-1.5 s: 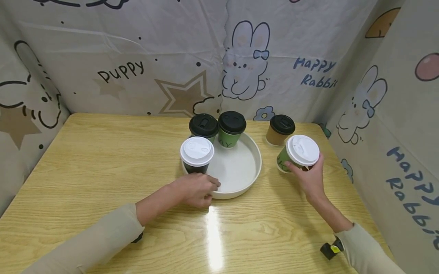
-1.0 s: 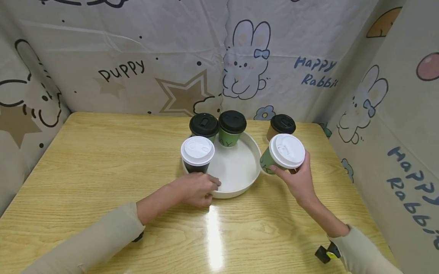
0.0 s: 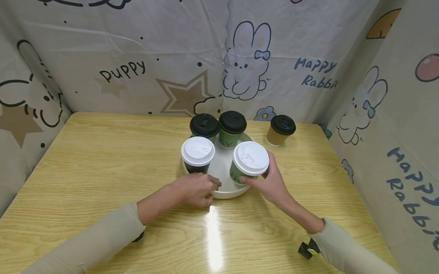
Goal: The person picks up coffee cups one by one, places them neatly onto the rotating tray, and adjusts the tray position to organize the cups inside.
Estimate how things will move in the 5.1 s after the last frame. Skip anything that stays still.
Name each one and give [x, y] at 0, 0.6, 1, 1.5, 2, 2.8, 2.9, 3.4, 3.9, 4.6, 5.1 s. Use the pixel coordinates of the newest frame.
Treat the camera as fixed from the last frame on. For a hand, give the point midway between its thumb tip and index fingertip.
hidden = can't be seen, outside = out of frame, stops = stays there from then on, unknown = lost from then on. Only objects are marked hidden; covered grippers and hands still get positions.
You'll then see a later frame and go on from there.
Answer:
green paper cup with white lid: [248, 163] [241, 165] [240, 166] [236, 167] [231, 170] [231, 170] [231, 170] [230, 171] stops
left hand: [205, 194] [208, 192] [214, 190] [216, 176] [219, 173] [221, 174] [221, 174] [219, 175] [217, 175] [215, 176] [225, 178]
right hand: [245, 162] [237, 164] [236, 165] [232, 167] [227, 169] [226, 169] [226, 169] [226, 170] stops

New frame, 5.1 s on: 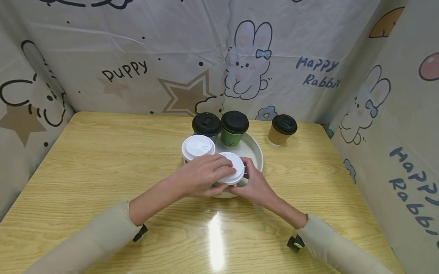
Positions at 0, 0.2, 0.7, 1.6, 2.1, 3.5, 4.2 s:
green paper cup with white lid: [228, 172] [228, 172] [228, 172] [227, 171] [227, 172] [218, 169] [210, 165]
black paper cup with white lid: [198, 152] [198, 152] [198, 152] [198, 152] [198, 152] [197, 144] [199, 138]
green paper cup with black lid: [206, 128] [206, 128] [206, 128] [206, 128] [206, 128] [214, 126] [221, 126]
green paper cup with black lid: [233, 129] [233, 129] [233, 129] [233, 129] [233, 129] [241, 132] [246, 136]
left hand: [226, 178] [226, 178] [226, 177] [225, 178] [225, 178] [213, 174] [207, 170]
right hand: [226, 172] [226, 172] [238, 165] [239, 151] [244, 144] [252, 151] [253, 158]

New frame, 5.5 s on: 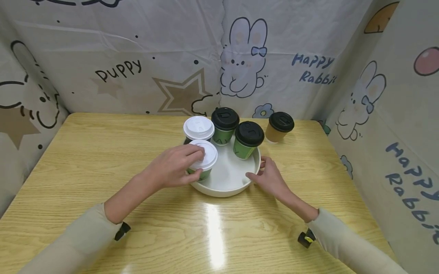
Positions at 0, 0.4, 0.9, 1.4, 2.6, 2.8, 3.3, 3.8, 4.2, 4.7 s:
left hand: [197, 164] [199, 163] [215, 178] [219, 188] [210, 191] stops
right hand: [248, 164] [248, 164] [248, 164] [248, 165] [251, 162] [257, 156] [274, 142] [281, 136] [282, 134] [280, 131]

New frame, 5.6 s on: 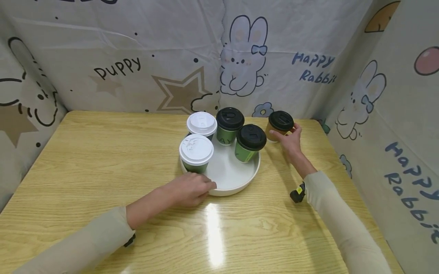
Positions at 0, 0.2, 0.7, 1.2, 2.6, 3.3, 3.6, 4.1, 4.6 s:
brown paper cup with black lid: [279, 126] [279, 126] [278, 126] [276, 125] [286, 126] [286, 137] [287, 142] [281, 154] [262, 161]
right hand: [276, 127] [276, 127] [275, 125] [271, 125] [281, 128] [280, 138] [282, 143] [275, 155] [259, 160]

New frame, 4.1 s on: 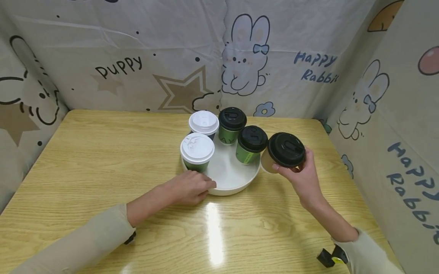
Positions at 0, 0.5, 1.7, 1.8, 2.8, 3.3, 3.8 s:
brown paper cup with black lid: [283, 154] [264, 160] [235, 164] [234, 164] [230, 165] stops
right hand: [277, 155] [261, 160] [234, 162] [232, 162] [228, 164] stops

